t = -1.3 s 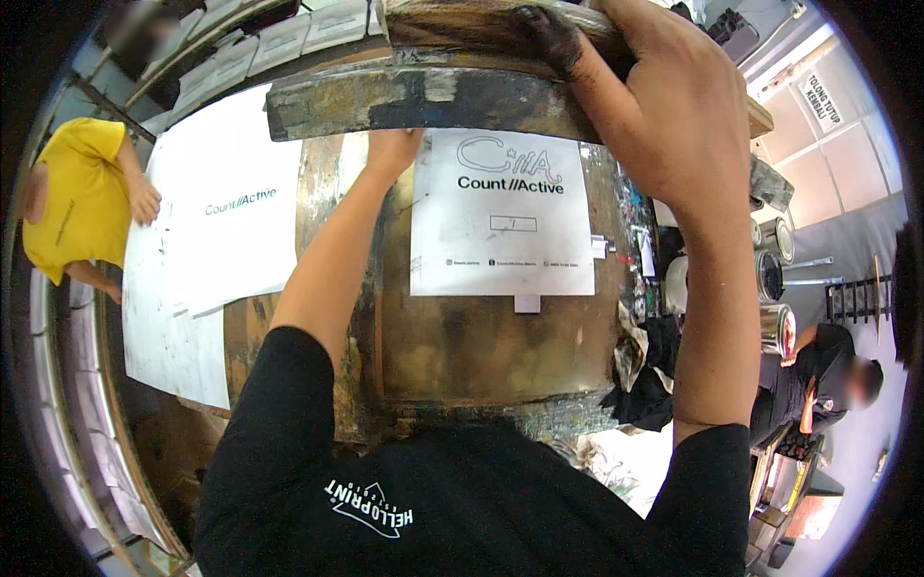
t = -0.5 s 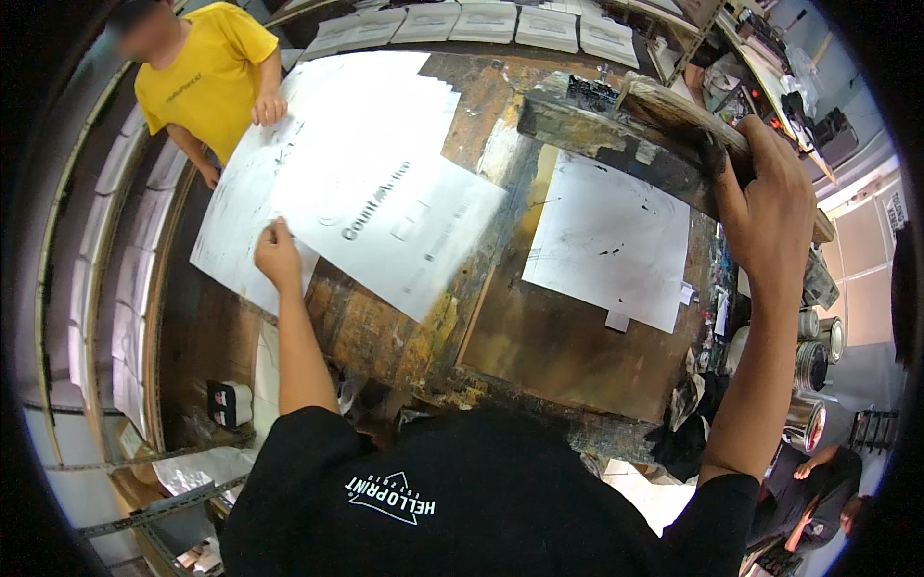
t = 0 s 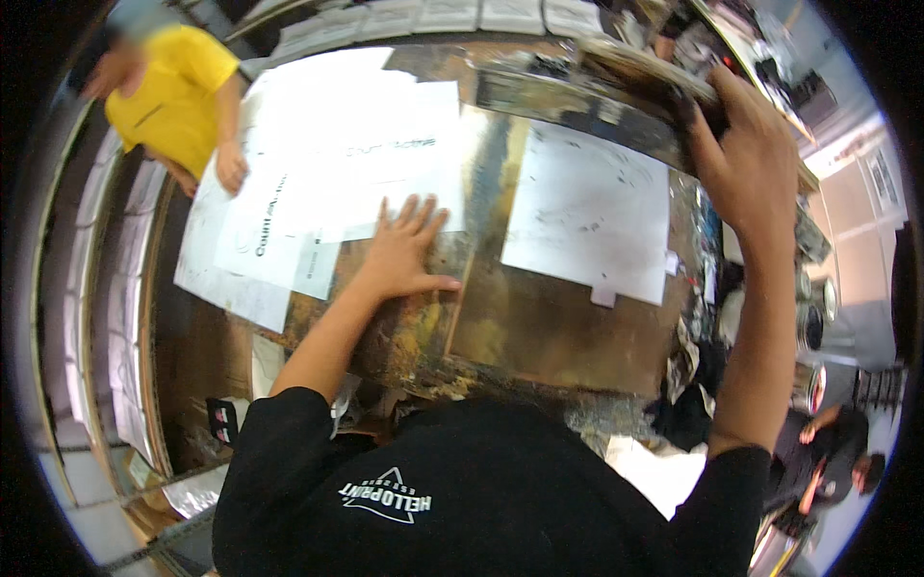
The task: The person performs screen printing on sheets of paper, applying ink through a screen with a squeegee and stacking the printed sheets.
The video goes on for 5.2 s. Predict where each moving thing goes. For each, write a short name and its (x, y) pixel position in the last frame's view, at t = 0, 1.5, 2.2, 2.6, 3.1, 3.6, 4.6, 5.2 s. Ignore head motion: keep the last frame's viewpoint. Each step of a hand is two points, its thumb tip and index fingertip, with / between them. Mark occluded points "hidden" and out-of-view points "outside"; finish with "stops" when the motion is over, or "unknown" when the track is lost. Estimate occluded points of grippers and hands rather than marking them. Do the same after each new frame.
ink-stained screen printing frame: (599, 108) (594, 205) (599, 196) (629, 173) (616, 62) (599, 82) (627, 100) (642, 116)
wooden squeegee: (679, 84) (602, 269) (609, 232) (654, 228) (689, 27) (688, 66) hidden hidden
white printed sheet: (393, 159) hidden hidden (581, 269) (596, 205) (453, 183) (211, 176) (211, 176)
white printed sheet: hidden (340, 158) (340, 158) (340, 158) (340, 158) (340, 158) (583, 203) (599, 210)
left hand: (457, 290)/(443, 208) (504, 310)/(467, 243) (507, 316)/(471, 237) (514, 237)/(465, 165) (553, 117)/(544, 107) (352, 179)/(353, 187) (615, 351)/(625, 272) (630, 363)/(651, 283)
right hand: (684, 100)/(708, 73) (610, 283)/(610, 255) (618, 236)/(611, 223) (630, 241)/(664, 219) (702, 22)/(725, 47) (702, 68)/(732, 67) (675, 44)/(713, 96) (675, 34)/(716, 101)

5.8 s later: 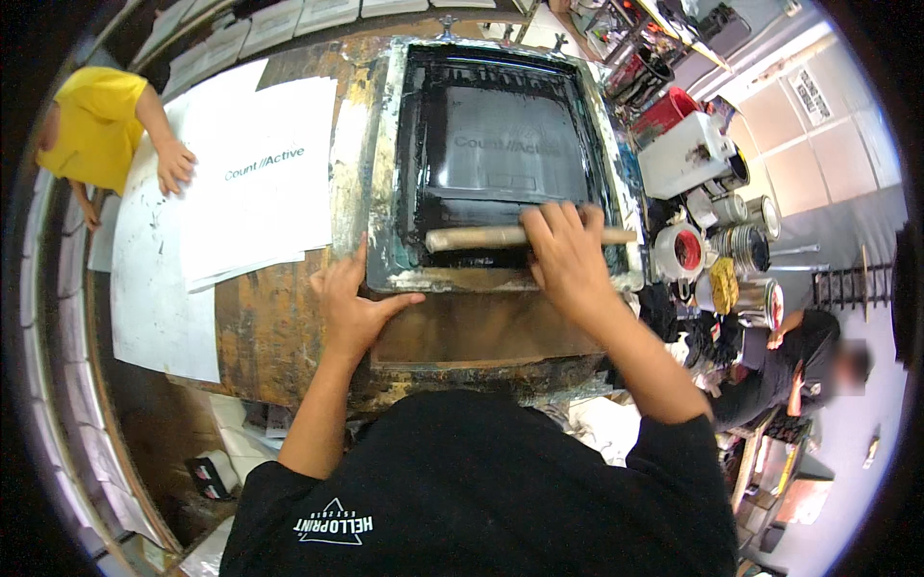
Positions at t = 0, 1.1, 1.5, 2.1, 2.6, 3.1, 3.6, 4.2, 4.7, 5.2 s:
ink-stained screen printing frame: (502, 159) (500, 159) (512, 126) (462, 3) (488, 12) (505, 38) (503, 27) (473, 24) (483, 43) (525, 58)
wooden squeegee: (531, 237) (523, 253) (564, 136) hidden hidden hidden hidden outside (585, 13) hidden
white printed sheet: hidden hidden hidden (492, 170) (501, 169) (506, 171) (504, 186) (337, 207) (192, 244) (192, 244)
white printed sheet: (264, 179) (264, 179) (264, 179) (264, 179) (264, 179) (264, 179) (264, 179) (264, 179) (264, 179) (500, 168)
left hand: (421, 298)/(367, 233) (422, 296)/(368, 235) (348, 192)/(304, 136) (437, 81)/(424, 69) (418, 176)/(396, 198) (434, 200)/(428, 195) (431, 103)/(422, 87) (227, 229)/(223, 228) (314, 248)/(285, 205) (551, 301)/(551, 220)
right hand: (544, 240)/(533, 214) (502, 273)/(517, 242) (545, 158)/(586, 126) outside outside/(612, 5) outside/(618, 28) outside/(614, 8) outside (596, 21)/outside outside/(616, 44)

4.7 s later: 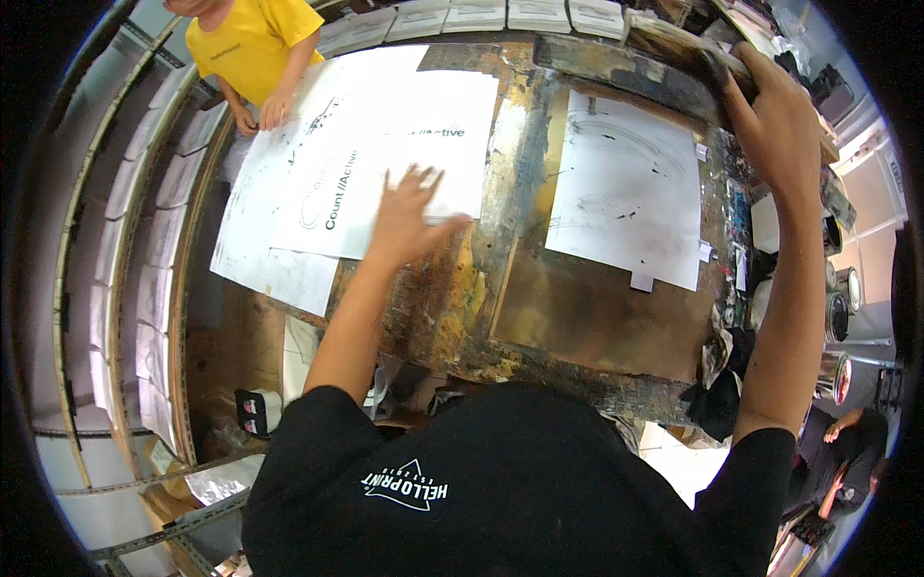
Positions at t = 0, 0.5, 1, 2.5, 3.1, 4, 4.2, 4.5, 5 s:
ink-stained screen printing frame: (642, 75) (682, 93) hidden (632, 188) (674, 148) (639, 82) (633, 81) (643, 72) (691, 103)
wooden squeegee: (719, 65) hidden hidden (649, 222) (714, 141) (720, 75) (720, 71) (724, 68) hidden
white printed sheet: (436, 147) (626, 187) (639, 197) hidden (657, 212) (452, 178) (364, 180) (333, 161) (333, 161)
white printed sheet: hidden (425, 145) (425, 145) (425, 145) (425, 145) (425, 145) (425, 145) (456, 141) (639, 196)
left hand: (454, 221)/(433, 177) (655, 321)/(667, 247) (668, 340)/(686, 268) (546, 296)/(513, 222) (494, 116)/(481, 92) (342, 177)/(339, 180) (296, 193)/(279, 195) (509, 260)/(493, 186) (661, 330)/(672, 255)
right hand: (728, 74)/(737, 48) (703, 53)/(742, 95) unknown

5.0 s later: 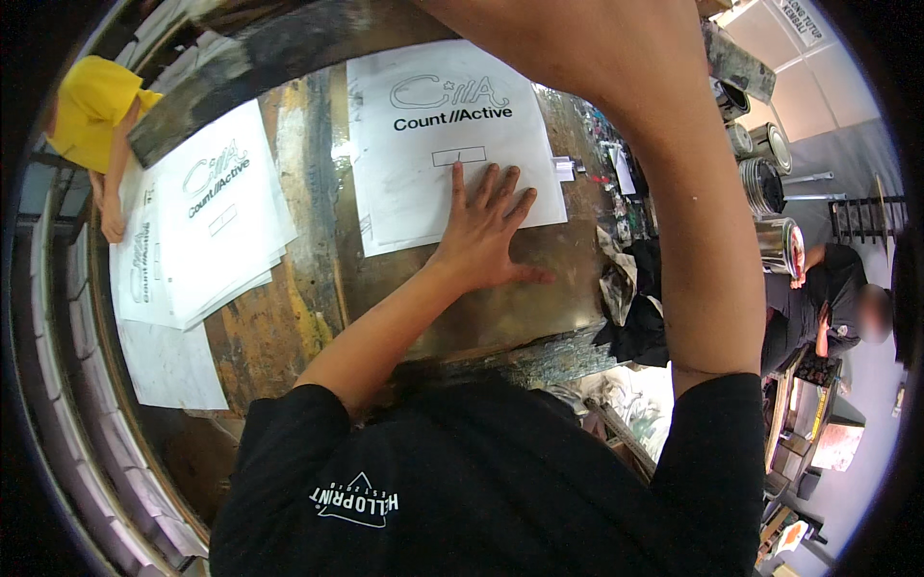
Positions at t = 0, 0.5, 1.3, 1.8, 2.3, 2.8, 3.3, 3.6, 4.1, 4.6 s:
ink-stained screen printing frame: (368, 29) (370, 24) (436, 139) (443, 148) (426, 120) (324, 37) (311, 48) (333, 61) (357, 34) (344, 46)
wooden squeegee: hidden hidden (472, 174) (478, 226) (472, 140) (460, 49) outside outside hidden hidden
white printed sheet: (455, 144) (451, 147) hidden hidden (411, 249) (460, 144) (246, 208) (147, 268) stops
white printed sheet: (219, 202) (219, 202) (219, 202) (219, 202) (219, 202) (219, 202) (219, 202) (219, 202) (434, 138) (459, 142)
left hand: (544, 280)/(529, 189) (527, 257)/(501, 169) (394, 309)/(333, 246) (391, 305)/(331, 247) (293, 222)/(250, 184) (377, 69)/(367, 63) (172, 268)/(175, 273) (261, 269)/(221, 241) (546, 286)/(525, 197) (562, 296)/(553, 206)
right hand: outside outside (479, 179)/(466, 168) (484, 233)/(477, 223) (446, 171)/(482, 124) outside outside outside outside outside

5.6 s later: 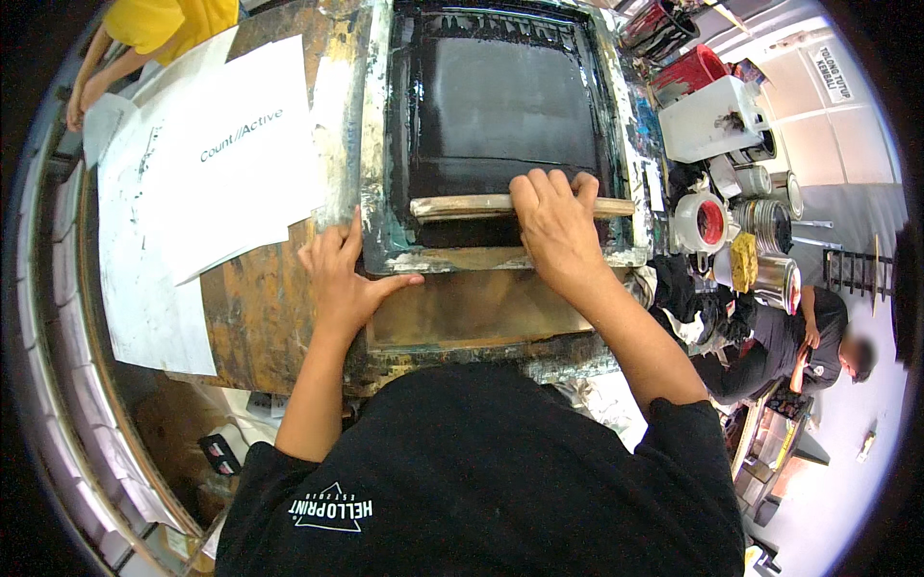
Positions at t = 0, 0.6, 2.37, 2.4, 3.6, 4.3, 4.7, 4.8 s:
ink-stained screen printing frame: (502, 133) (512, 121) outside outside (528, 100) (495, 126) (497, 130) (502, 124)
wooden squeegee: (521, 206) (542, 202) outside outside (582, 107) (521, 164) (524, 218) (525, 203)
white printed sheet: (243, 151) (243, 151) (288, 137) (313, 126) (520, 226) hidden hidden hidden
left hand: (419, 284)/(359, 213) (414, 267)/(350, 199) (413, 245)/(379, 159) (435, 248)/(405, 159) (406, 215)/(351, 134) (424, 281)/(359, 209) stops
right hand: (533, 207)/(523, 196) (544, 205)/(537, 185) outside outside (570, 122)/(587, 79) (527, 166)/(522, 157) (527, 217)/(522, 207) (527, 214)/(523, 199)

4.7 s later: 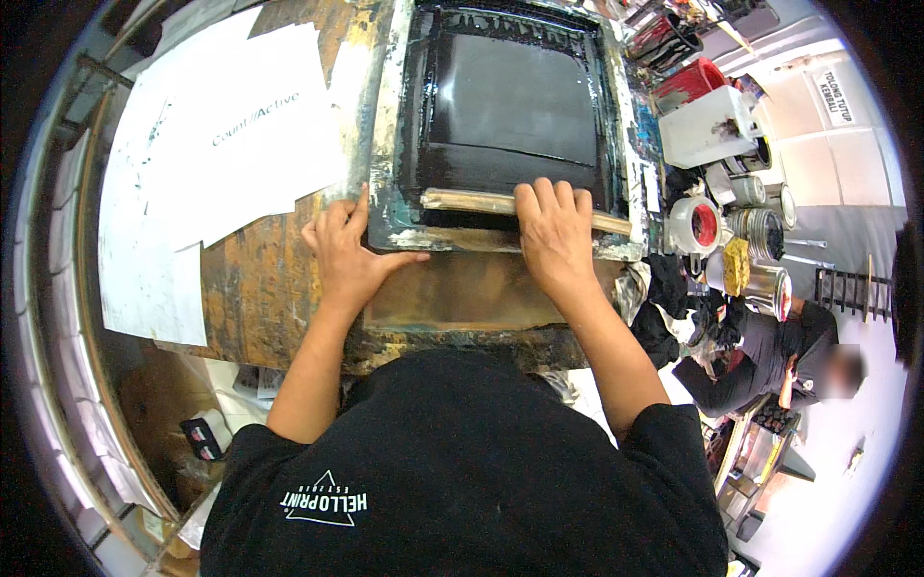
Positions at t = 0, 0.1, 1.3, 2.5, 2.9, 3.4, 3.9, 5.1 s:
ink-stained screen printing frame: (505, 123) (511, 117) outside (550, 4) outside (566, 35) (515, 119) (574, 79)
wooden squeegee: (525, 208) (528, 193) hidden hidden hidden hidden (536, 193) (617, 84)
white printed sheet: hidden hidden (508, 115) (178, 163) (178, 163) (178, 163) (178, 163) hidden
white printed sheet: (260, 133) (260, 133) (260, 133) (480, 113) (520, 124) (540, 133) stops
left hand: (424, 262)/(367, 191) (424, 258)/(366, 189) (414, 42)/(407, 43) (553, 262)/(547, 171) (579, 281)/(587, 198) (489, 163)/(439, 92) (422, 257)/(365, 189) (331, 115)/(306, 73)
right hand: (529, 207)/(525, 196) (529, 204)/(526, 189) outside outside outside/(687, 37) outside/(654, 24) (542, 208)/(538, 175) (586, 94)/(631, 62)

